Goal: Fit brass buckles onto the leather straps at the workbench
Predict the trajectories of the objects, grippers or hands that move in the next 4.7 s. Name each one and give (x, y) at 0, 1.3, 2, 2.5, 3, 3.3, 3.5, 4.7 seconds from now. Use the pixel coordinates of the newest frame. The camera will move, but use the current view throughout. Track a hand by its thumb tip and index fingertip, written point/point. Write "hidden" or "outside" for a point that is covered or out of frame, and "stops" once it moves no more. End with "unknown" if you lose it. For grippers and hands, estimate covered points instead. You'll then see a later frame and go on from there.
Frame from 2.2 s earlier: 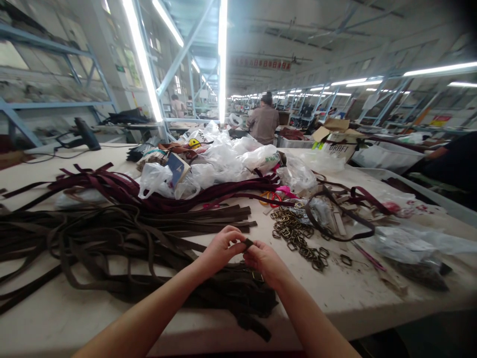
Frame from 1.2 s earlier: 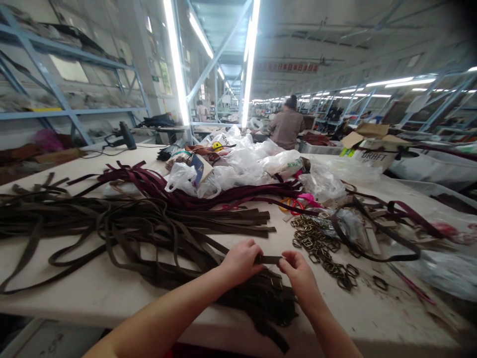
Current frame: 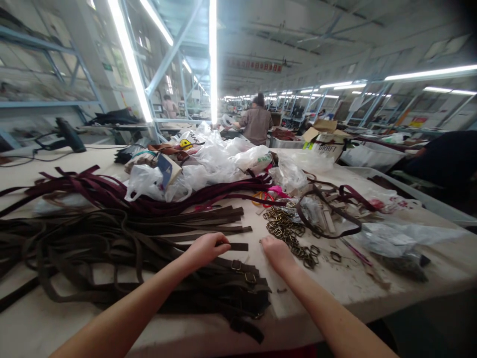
dark brown leather strap: (234, 246) (226, 235) (223, 236) (214, 243) (219, 250) (225, 254) (219, 253) hidden
brass buckle: (263, 242) (237, 236) (225, 240) (216, 245) (220, 250) (225, 255) (227, 254) hidden
dark brown leather strap: hidden hidden hidden hidden hidden hidden (219, 235) (238, 232)
left hand: (229, 246)/(227, 247) (223, 232)/(219, 241) (221, 238)/(223, 239) (211, 236)/(212, 239) (220, 256)/(221, 247) (214, 248)/(213, 243) (206, 235)/(208, 237) (235, 235)/(234, 239)
right hand: (268, 245)/(264, 248) (238, 240)/(238, 237) (222, 239)/(226, 240) (213, 242)/(217, 240) (226, 247)/(229, 242) (247, 257)/(244, 256) (245, 251)/(243, 249) (237, 238)/(238, 240)

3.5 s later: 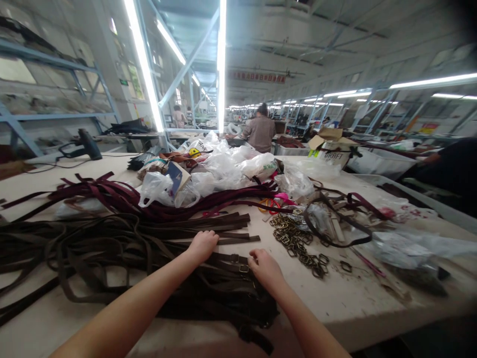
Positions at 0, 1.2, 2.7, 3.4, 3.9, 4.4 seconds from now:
dark brown leather strap: (227, 241) (247, 237) (235, 238) (230, 242) (247, 261) (226, 259)
brass buckle: hidden (250, 245) (233, 247) (236, 242) (239, 261) (235, 263)
dark brown leather strap: hidden hidden hidden hidden (228, 236) (239, 234)
left hand: (214, 241)/(216, 242) (244, 240)/(242, 244) (232, 238)/(232, 242) (238, 247)/(237, 240) (234, 258)/(231, 252) (232, 238)/(232, 238)
right hand: (253, 257)/(251, 255) (246, 243)/(247, 246) (233, 245)/(238, 247) (240, 244)/(239, 246) (266, 266)/(265, 262) (246, 261)/(244, 263)

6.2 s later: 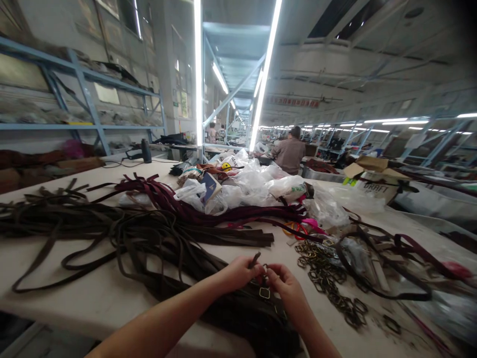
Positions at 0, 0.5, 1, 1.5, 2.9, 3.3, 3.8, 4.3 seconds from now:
dark brown leather strap: (254, 261) (263, 261) (269, 264) (259, 250) (250, 267) (249, 269) hidden hidden
brass buckle: (265, 271) (273, 267) (267, 270) (252, 259) (254, 274) (254, 274) hidden hidden
dark brown leather strap: hidden hidden hidden hidden hidden (233, 251) (263, 251) (271, 259)
left hand: (262, 267)/(261, 278) (262, 252)/(257, 261) (264, 261)/(267, 260) (256, 249)/(256, 251) (245, 261)/(244, 256) (238, 254)/(236, 256) (255, 251)/(254, 252) (265, 256)/(264, 260)
right hand: (265, 269)/(266, 268) (275, 266)/(276, 266) (264, 265)/(266, 267) (253, 255)/(255, 258) (284, 268)/(283, 265) (262, 277)/(258, 278) (301, 269)/(297, 266) (299, 261)/(299, 262)

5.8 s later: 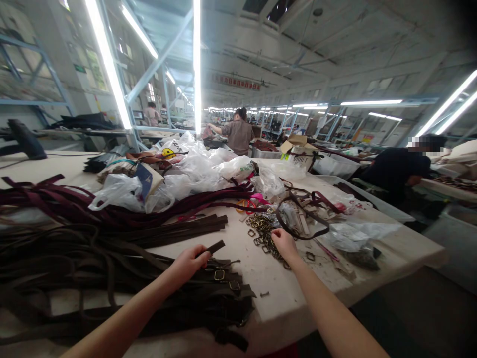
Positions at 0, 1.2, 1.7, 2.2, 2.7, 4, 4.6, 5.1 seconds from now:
dark brown leather strap: (214, 248) (218, 261) (210, 254) (209, 255) (202, 252) (200, 259) (203, 258) hidden
brass buckle: (273, 234) (249, 240) (220, 251) (210, 258) (204, 252) (213, 260) (216, 260) hidden
dark brown leather strap: hidden hidden hidden hidden hidden hidden (207, 240) (223, 250)
left hand: (212, 253)/(207, 262) (211, 263)/(215, 262) (209, 254)/(206, 265) (208, 256)/(213, 254) (200, 251)/(199, 255) (190, 258)/(186, 264) (195, 244)/(193, 240) (214, 251)/(216, 252)
right hand: (272, 234)/(271, 233) (248, 244)/(248, 247) (223, 253)/(223, 254) (209, 258)/(212, 258) (203, 255)/(207, 257) (221, 264)/(215, 264) (223, 265)/(217, 267) (270, 253)/(268, 251)

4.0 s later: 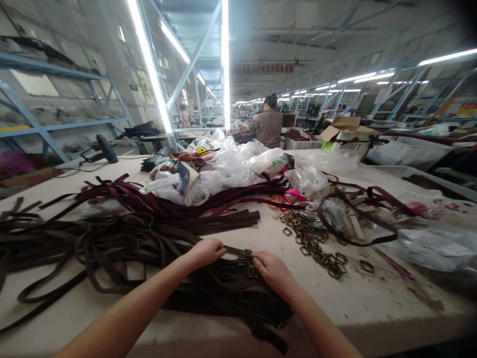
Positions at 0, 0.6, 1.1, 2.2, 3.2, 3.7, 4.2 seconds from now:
dark brown leather strap: hidden (239, 232) (257, 244) (249, 236) (246, 241) (241, 245) (237, 253)
brass buckle: hidden hidden (306, 249) (263, 245) (246, 253) (252, 248) (246, 253)
left hand: (225, 248)/(221, 253) (228, 236)/(227, 232) (247, 245)/(249, 246) (242, 241)/(244, 246) (242, 247)/(240, 254) (238, 246)/(233, 252) (234, 250)/(231, 260)
right hand: (254, 258)/(249, 257) (257, 260)/(251, 261) (310, 254)/(307, 252) (266, 245)/(269, 247) (246, 251)/(246, 250) (255, 248)/(254, 246) (245, 250)/(242, 250)

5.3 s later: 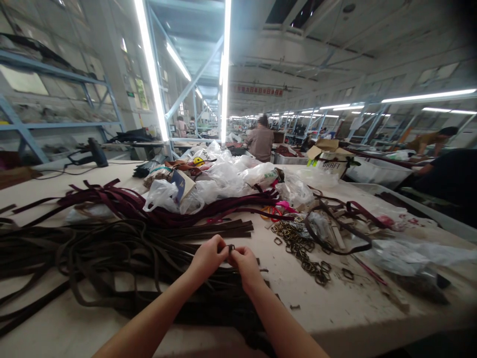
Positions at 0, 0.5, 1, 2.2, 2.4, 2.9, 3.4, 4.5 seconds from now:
dark brown leather strap: (229, 248) (228, 248) (245, 257) hidden hidden hidden hidden hidden
brass buckle: (231, 250) (230, 250) (234, 259) hidden hidden hidden hidden hidden
dark brown leather strap: hidden hidden hidden (254, 251) (254, 251) (244, 248) (237, 244) (240, 250)
brass buckle: hidden hidden hidden (289, 250) (280, 250) (244, 257) (251, 248) (246, 251)
left hand: (226, 248)/(223, 250) (226, 250)/(224, 251) (236, 262)/(236, 259) (246, 251)/(246, 254) (246, 250)/(247, 251) (243, 254)/(240, 257) (234, 245)/(233, 248) (245, 252)/(246, 253)
right hand: (231, 251)/(235, 251) (229, 253)/(233, 253) (254, 255)/(255, 250) (294, 257)/(292, 258) (282, 250)/(284, 253) (243, 258)/(244, 255) (252, 251)/(256, 251) (244, 249)/(245, 252)

